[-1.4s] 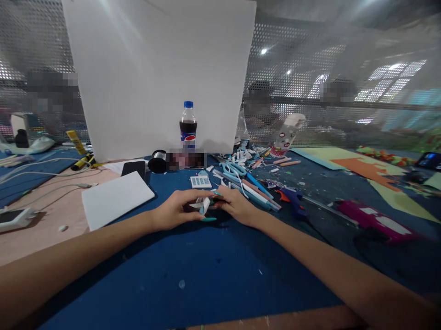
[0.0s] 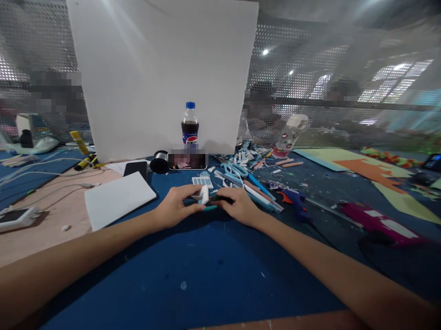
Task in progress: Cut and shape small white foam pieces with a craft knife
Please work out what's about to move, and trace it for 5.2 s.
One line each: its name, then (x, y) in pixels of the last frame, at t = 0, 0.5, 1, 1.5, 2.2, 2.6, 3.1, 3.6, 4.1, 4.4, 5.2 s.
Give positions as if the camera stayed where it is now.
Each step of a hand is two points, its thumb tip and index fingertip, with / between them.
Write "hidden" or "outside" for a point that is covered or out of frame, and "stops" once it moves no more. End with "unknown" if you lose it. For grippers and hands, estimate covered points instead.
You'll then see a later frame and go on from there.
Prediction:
green craft knife: (216, 198) (217, 200) (218, 200) (217, 197) (218, 198) (218, 194) (218, 196) (219, 192) (219, 193) (219, 192) (227, 180)
left hand: (205, 205)/(208, 188) (208, 210)/(211, 193) (208, 212)/(212, 194) (202, 205)/(207, 185) (207, 211)/(214, 196) (204, 203)/(208, 196) (205, 209)/(212, 201) (203, 201)/(209, 194) (206, 206)/(212, 199) (205, 204)/(210, 196) (204, 202)/(205, 186)
right hand: (220, 200)/(220, 206) (221, 201)/(216, 205) (221, 202)/(214, 204) (217, 198)/(214, 202) (217, 200)/(211, 201) (219, 197)/(215, 200) (217, 198)/(212, 200) (218, 194)/(215, 198) (216, 195)/(214, 199) (217, 195)/(215, 199) (222, 183)/(226, 191)

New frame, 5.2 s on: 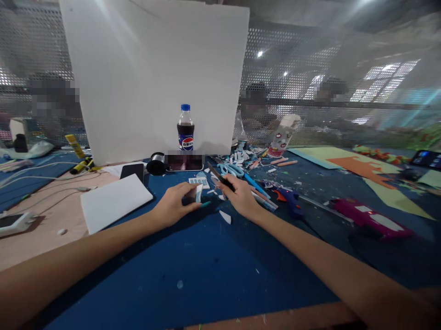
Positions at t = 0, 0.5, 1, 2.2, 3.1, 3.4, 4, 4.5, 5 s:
green craft knife: (222, 180) (210, 196) (211, 200) (209, 200) (209, 200) (213, 190) (211, 194) (210, 193) (208, 197)
left hand: (200, 202)/(201, 186) (197, 199)/(196, 172) (200, 205)/(201, 175) (199, 206)/(204, 181) (200, 208)/(205, 184) (199, 201)/(200, 181) (200, 205)/(199, 185) (200, 203)/(201, 190) (201, 205)/(202, 199)
right hand: (217, 183)/(221, 190) (213, 195)/(207, 196) (213, 197)/(207, 200) (210, 200)/(207, 202) (208, 200)/(206, 203) (216, 193)/(212, 196) (211, 192)/(214, 205) (211, 193)/(214, 206) (209, 195)/(213, 208)

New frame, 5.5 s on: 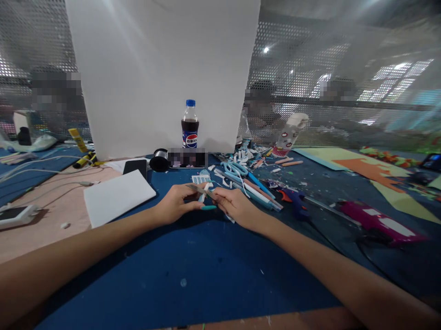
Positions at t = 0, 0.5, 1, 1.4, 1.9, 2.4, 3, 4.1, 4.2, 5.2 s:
green craft knife: (212, 196) (212, 194) (212, 196) (215, 193) (220, 192) (220, 193) (222, 181) (218, 192) (218, 192) (215, 194)
left hand: (206, 206)/(208, 199) (204, 200)/(208, 191) (205, 203)/(212, 189) (205, 204)/(211, 191) (206, 203)/(205, 183) (206, 204)/(205, 184) (200, 194)/(200, 179) (205, 199)/(206, 192) (205, 198)/(204, 196) (203, 197)/(205, 196)
right hand: (213, 195)/(216, 208) (212, 194)/(219, 209) (213, 194)/(217, 210) (215, 189)/(218, 206) (211, 202)/(208, 200) (213, 198)/(212, 204) (223, 180)/(224, 197) (215, 191)/(225, 204) stops

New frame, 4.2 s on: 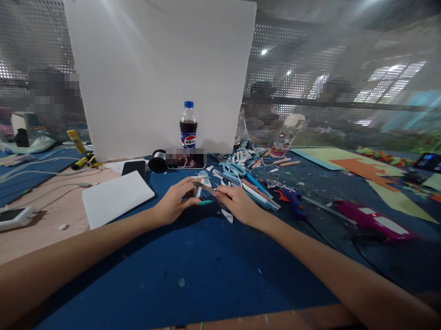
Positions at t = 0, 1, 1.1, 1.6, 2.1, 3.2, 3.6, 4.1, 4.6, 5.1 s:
green craft knife: (216, 192) (213, 194) (212, 194) (212, 195) (211, 198) stops
left hand: (203, 198)/(202, 197) (201, 197)/(204, 196) (202, 199)/(204, 197) (201, 198)/(207, 193) (203, 202)/(210, 197) (202, 201)/(211, 185) (203, 203)/(212, 186) (201, 203)/(212, 184) (203, 204)/(213, 186) (202, 200)/(209, 183)
right hand: (213, 192)/(224, 204) (211, 193)/(222, 206) (211, 194)/(221, 207) (210, 194)/(221, 208) (210, 197)/(220, 211) (209, 200)/(220, 214) (209, 201)/(221, 216) (209, 198)/(220, 215) stops

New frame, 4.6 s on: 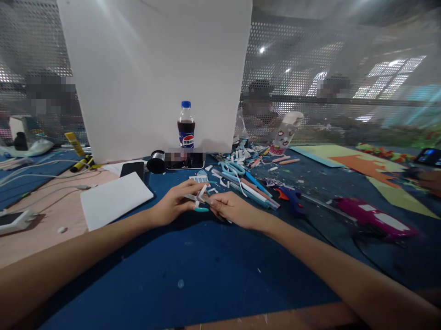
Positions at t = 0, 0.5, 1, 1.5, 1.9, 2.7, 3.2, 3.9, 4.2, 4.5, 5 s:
green craft knife: (208, 203) (209, 201) (211, 201) (212, 194) (210, 195) (210, 195) (212, 200) (210, 201) (209, 200) (210, 191) (216, 187)
left hand: (200, 204)/(211, 186) (200, 200)/(207, 183) (203, 205)/(201, 186) (202, 205)/(200, 186) (201, 200)/(200, 182) (200, 198)/(201, 182) (200, 203)/(204, 186) (199, 203)/(205, 188) (199, 203)/(206, 188) (200, 201)/(201, 190) (198, 199)/(198, 187)
right hand: (207, 200)/(217, 215) (208, 196)/(216, 214) (206, 208)/(200, 202) (206, 197)/(207, 206) (211, 193)/(216, 208) (210, 195)/(220, 208) (208, 198)/(219, 213) (208, 199)/(219, 216) (207, 199)/(217, 215) (211, 192)/(215, 206) (213, 190)/(226, 197)

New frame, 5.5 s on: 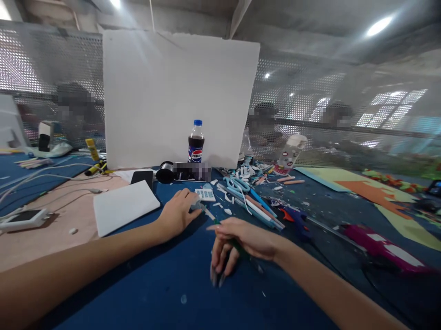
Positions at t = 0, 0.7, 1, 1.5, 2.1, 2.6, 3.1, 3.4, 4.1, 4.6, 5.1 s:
small white foam piece: (198, 204) (196, 201) (197, 202) (198, 202) (204, 209) stops
green craft knife: (218, 223) (237, 211) (236, 205) (234, 203) (218, 215) (215, 222) (214, 222) (214, 221) (214, 219) (217, 220) (220, 215)
left hand: (199, 209)/(198, 199) (197, 209)/(198, 198) (200, 210)/(198, 197) (200, 209)/(201, 196) (208, 221)/(208, 208) (209, 223)/(210, 209) (209, 224)/(209, 210) (209, 223)/(211, 211) (210, 223)/(210, 211) (210, 223)/(211, 210) (209, 221)/(211, 206)
right hand: (211, 225)/(230, 239) (224, 193)/(221, 204) (226, 193)/(226, 208) (229, 192)/(226, 203) (218, 214)/(223, 218) (216, 222)/(222, 224) (215, 221)/(221, 226) (214, 221)/(221, 226) (214, 221)/(219, 226) (215, 221)/(225, 227) (217, 216)/(225, 225)

